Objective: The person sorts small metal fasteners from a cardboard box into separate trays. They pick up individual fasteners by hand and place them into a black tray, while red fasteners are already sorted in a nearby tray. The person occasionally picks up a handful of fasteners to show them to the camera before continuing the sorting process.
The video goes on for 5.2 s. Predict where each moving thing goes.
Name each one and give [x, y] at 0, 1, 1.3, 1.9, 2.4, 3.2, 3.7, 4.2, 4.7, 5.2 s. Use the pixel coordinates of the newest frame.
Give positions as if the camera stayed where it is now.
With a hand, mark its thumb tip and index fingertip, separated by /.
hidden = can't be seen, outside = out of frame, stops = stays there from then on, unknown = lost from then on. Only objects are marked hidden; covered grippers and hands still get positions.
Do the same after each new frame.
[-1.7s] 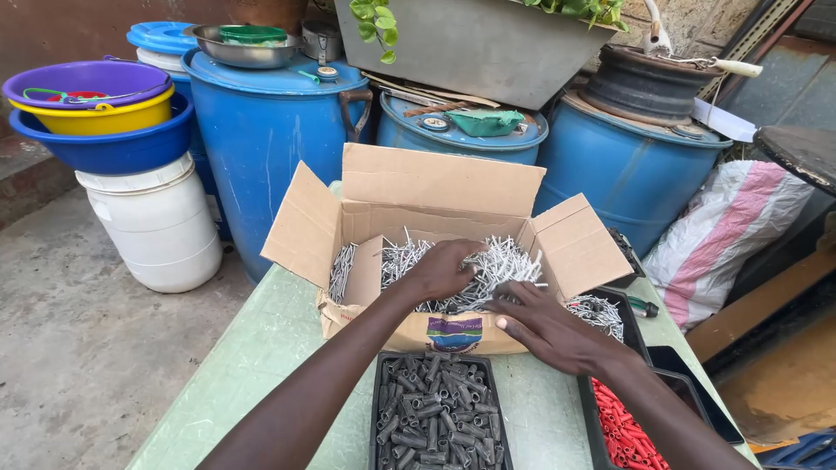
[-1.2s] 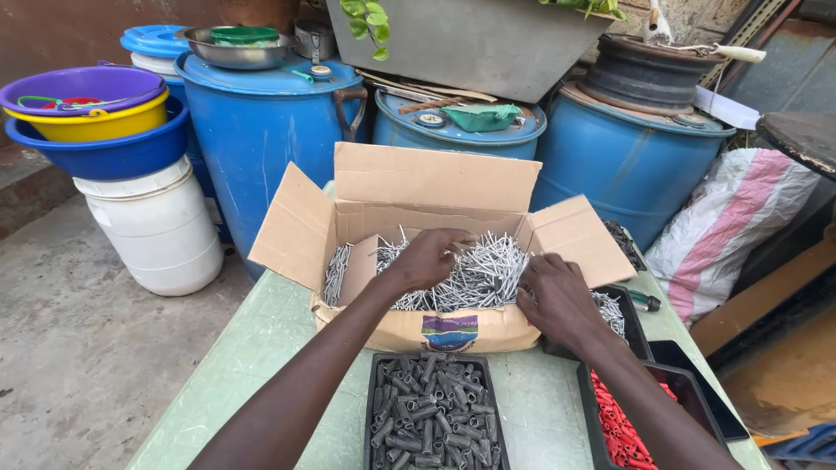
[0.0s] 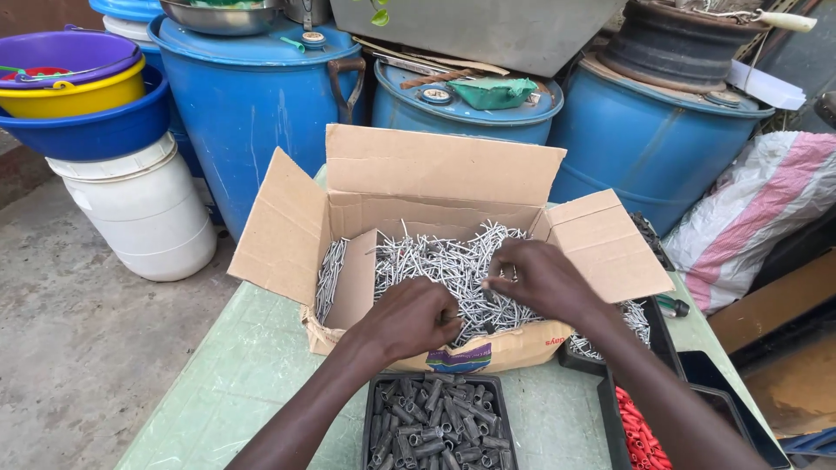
handful of black plastic sleeves: hidden hidden [487, 267] [478, 277] [470, 285] [500, 297] [508, 285] [486, 279] [511, 285] [500, 286]
left hand: [450, 325]/[431, 337] [465, 361]/[450, 304] [463, 364]/[428, 324] [416, 353]/[386, 340] [404, 330]/[397, 326] [424, 315]/[431, 306] [420, 319]/[417, 317] [441, 279]/[449, 274] [414, 324]/[414, 320] [400, 336]/[407, 321]
right hand: [493, 287]/[493, 284] [478, 350]/[487, 330] [467, 267]/[467, 273] [444, 341]/[454, 329] [455, 300]/[445, 313] [485, 266]/[472, 260] [501, 250]/[488, 272] [469, 272]/[461, 265] [513, 249]/[499, 257] [446, 317]/[432, 313]

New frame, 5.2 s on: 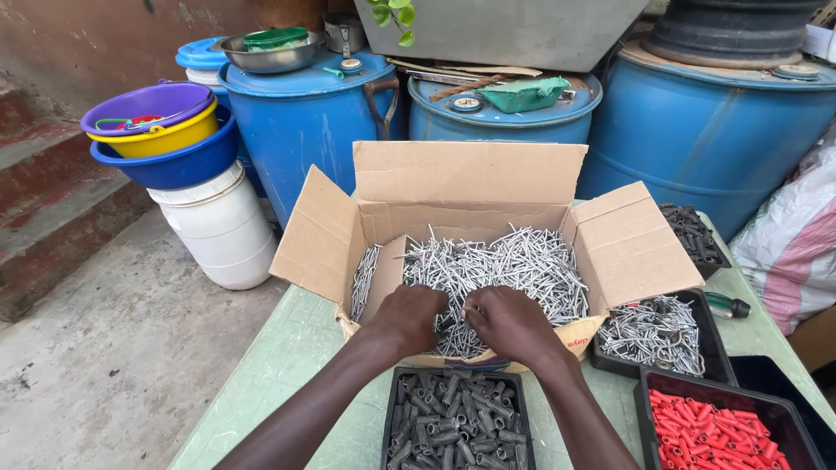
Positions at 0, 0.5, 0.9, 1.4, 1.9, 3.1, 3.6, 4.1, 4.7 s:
handful of black plastic sleeves: [521, 279] [509, 280] [499, 282] [495, 290] [514, 271] [515, 277] hidden hidden hidden
left hand: [431, 329]/[439, 317] [438, 324]/[444, 314] [465, 259]/[465, 259] [426, 227]/[430, 228] [483, 270]/[494, 257] [490, 264]/[499, 213] [457, 222]/[465, 195] [457, 248]/[471, 213] [428, 282]/[445, 272]
right hand: [471, 310]/[460, 307] [471, 295]/[458, 293] [478, 276]/[464, 269] [469, 289]/[458, 295] [482, 256]/[483, 247] [513, 244]/[497, 250] [427, 370]/[425, 373] [431, 378]/[420, 373] [457, 324]/[444, 264]

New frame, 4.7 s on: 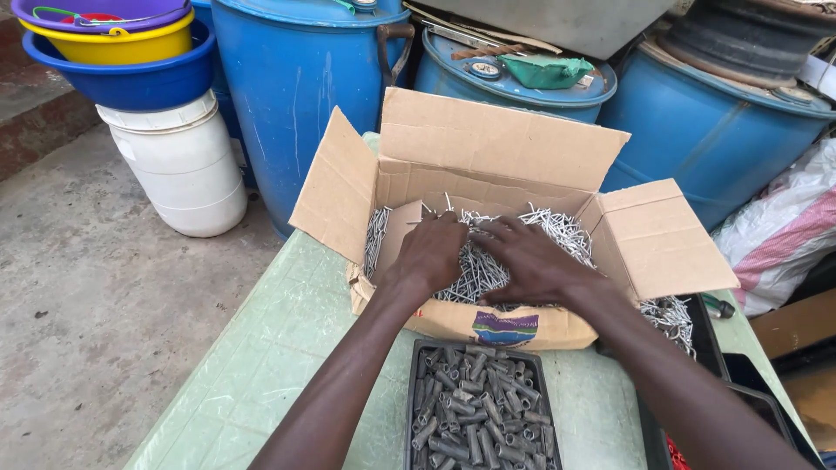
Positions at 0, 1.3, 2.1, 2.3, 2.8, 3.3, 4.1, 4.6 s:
left hand: [445, 257]/[462, 247] [477, 276]/[497, 225] [453, 257]/[457, 233] [449, 254]/[453, 233] [443, 251]/[448, 235] stops
right hand: [479, 304]/[468, 240] [538, 215]/[553, 205] [471, 299]/[473, 241] [471, 298]/[468, 236] [482, 289]/[469, 244] [496, 292]/[473, 248] [499, 286]/[473, 246] [491, 278]/[479, 249]

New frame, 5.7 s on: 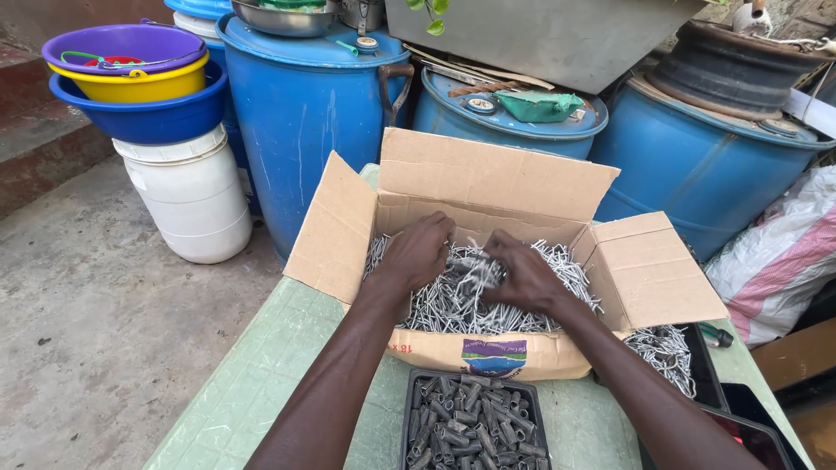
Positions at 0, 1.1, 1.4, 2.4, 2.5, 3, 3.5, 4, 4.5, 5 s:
handful of silver wire pins: [475, 270] [559, 239] [552, 234] hidden hidden hidden hidden hidden hidden hidden
handful of black plastic sleeves: hidden hidden hidden hidden hidden [520, 258] [537, 255] [557, 254] hidden hidden
small bunch of black plastic sleeves: hidden hidden hidden [458, 235] [454, 238] [461, 239] [464, 250] [459, 239] [454, 228] [450, 218]
left hand: [442, 249]/[448, 248] [434, 238]/[438, 237] [445, 227]/[455, 216] [464, 240]/[466, 231] [464, 242]/[461, 237] [474, 248]/[468, 241] [472, 257]/[482, 254] [469, 272]/[464, 275] [471, 273]/[469, 277] [451, 213]/[457, 224]
right hand: [487, 301]/[483, 275] [550, 253]/[553, 244] [547, 246]/[547, 233] [551, 244]/[540, 233] [522, 263]/[514, 256] [517, 281]/[508, 270] [537, 271]/[522, 252] [540, 236]/[540, 233] [509, 236]/[496, 235] [469, 266]/[466, 261]

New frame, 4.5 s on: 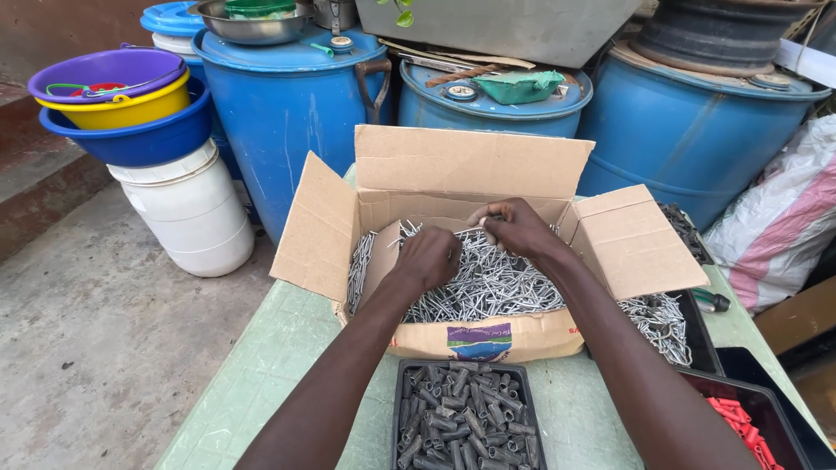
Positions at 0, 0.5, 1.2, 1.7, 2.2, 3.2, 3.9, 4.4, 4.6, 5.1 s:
small bunch of black plastic sleeves: [429, 221] [424, 211] [412, 231] [425, 238] hidden hidden hidden hidden hidden hidden
bent silver wire pin: hidden hidden hidden hidden [465, 230] [467, 226] [450, 223] [451, 231] [443, 255] hidden
left hand: [453, 263]/[453, 267] [425, 206]/[432, 216] [410, 193]/[415, 224] [432, 217]/[443, 227] [451, 246]/[458, 254] [455, 234]/[464, 235] [448, 212]/[455, 227] [445, 216]/[456, 225] [424, 196]/[437, 211] [452, 217]/[463, 217]
right hand: [485, 223]/[472, 224] [452, 257]/[449, 251] [488, 220]/[488, 233] [484, 256]/[474, 253] [482, 234]/[468, 220] [484, 231]/[473, 227] [460, 236]/[454, 225] [460, 240]/[452, 247] [455, 272]/[448, 278] [454, 244]/[446, 247]

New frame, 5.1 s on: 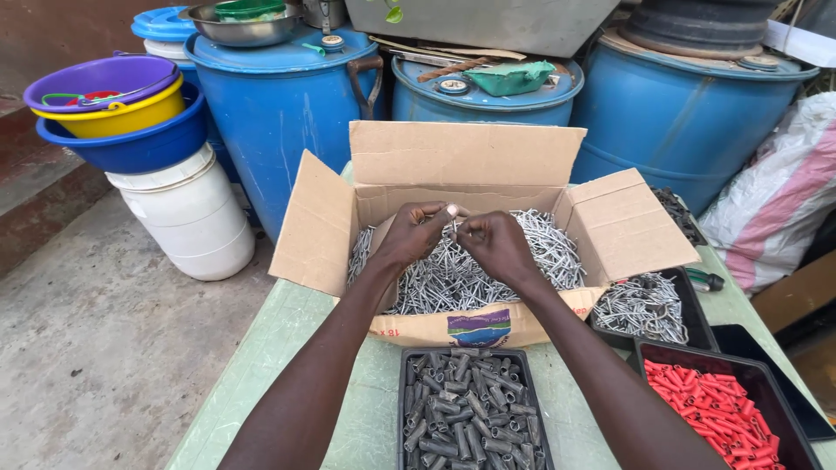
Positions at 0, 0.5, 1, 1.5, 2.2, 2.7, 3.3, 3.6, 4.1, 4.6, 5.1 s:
handful of black plastic sleeves: hidden [476, 239] [472, 241] [490, 280] [531, 366] [512, 388] hidden hidden hidden hidden hidden
single black plastic sleeve: hidden hidden hidden hidden hidden hidden [389, 363] [383, 359] [375, 353] [388, 379] hidden
left hand: [454, 211]/[465, 210] [459, 215]/[470, 199] [416, 186]/[441, 188] [491, 224]/[497, 201] [474, 415]/[489, 361] [465, 411]/[481, 363] [473, 407]/[494, 361] [418, 355]/[437, 339] [375, 371]/[390, 358] [398, 385]/[404, 368] [466, 442]/[476, 405]
right hand: [457, 237]/[450, 240] [482, 202]/[456, 219] [473, 207]/[457, 230] [470, 208]/[449, 226] [548, 312]/[513, 350] [540, 330]/[500, 349] [524, 380]/[497, 368] [528, 379]/[497, 364] [538, 395]/[530, 375] [556, 393]/[552, 355] [567, 288]/[560, 269]

